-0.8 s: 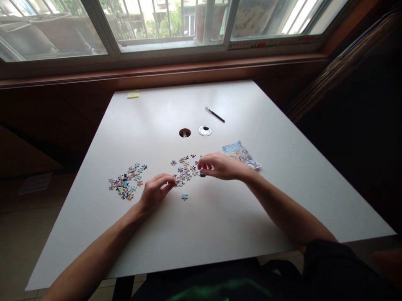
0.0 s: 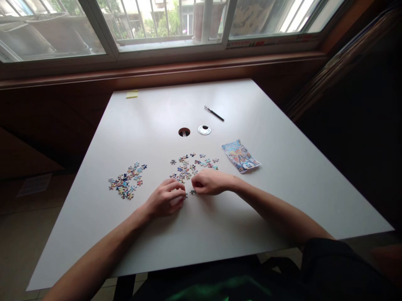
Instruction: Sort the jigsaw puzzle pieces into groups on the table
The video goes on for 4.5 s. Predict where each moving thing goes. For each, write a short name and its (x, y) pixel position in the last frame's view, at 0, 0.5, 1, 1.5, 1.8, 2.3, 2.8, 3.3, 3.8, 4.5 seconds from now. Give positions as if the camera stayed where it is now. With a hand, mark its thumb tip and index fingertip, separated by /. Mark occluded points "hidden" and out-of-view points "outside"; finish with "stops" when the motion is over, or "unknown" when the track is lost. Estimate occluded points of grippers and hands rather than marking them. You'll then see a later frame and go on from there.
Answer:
left hand: (183, 198)/(186, 198) (183, 194)/(186, 199) (183, 195)/(187, 198) (184, 196)/(192, 195) stops

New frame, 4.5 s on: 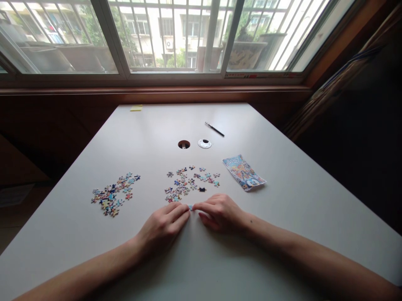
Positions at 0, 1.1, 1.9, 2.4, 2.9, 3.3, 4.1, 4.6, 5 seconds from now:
right hand: (202, 214)/(193, 210) (204, 214)/(194, 210) (216, 174)/(213, 173) (208, 177)/(202, 175) (211, 174)/(206, 173) (211, 174)/(209, 173) (212, 172)/(208, 172) (214, 171)/(209, 167) (213, 172)/(209, 166)

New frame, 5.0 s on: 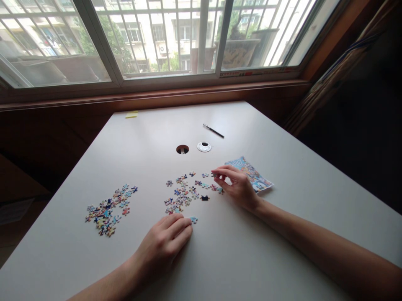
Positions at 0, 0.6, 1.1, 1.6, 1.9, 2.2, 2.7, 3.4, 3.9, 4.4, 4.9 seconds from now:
blue multicolored puzzle piece: (214, 175) (214, 175) (214, 176) (213, 177) (212, 183) (212, 184) (202, 215) (197, 218) stops

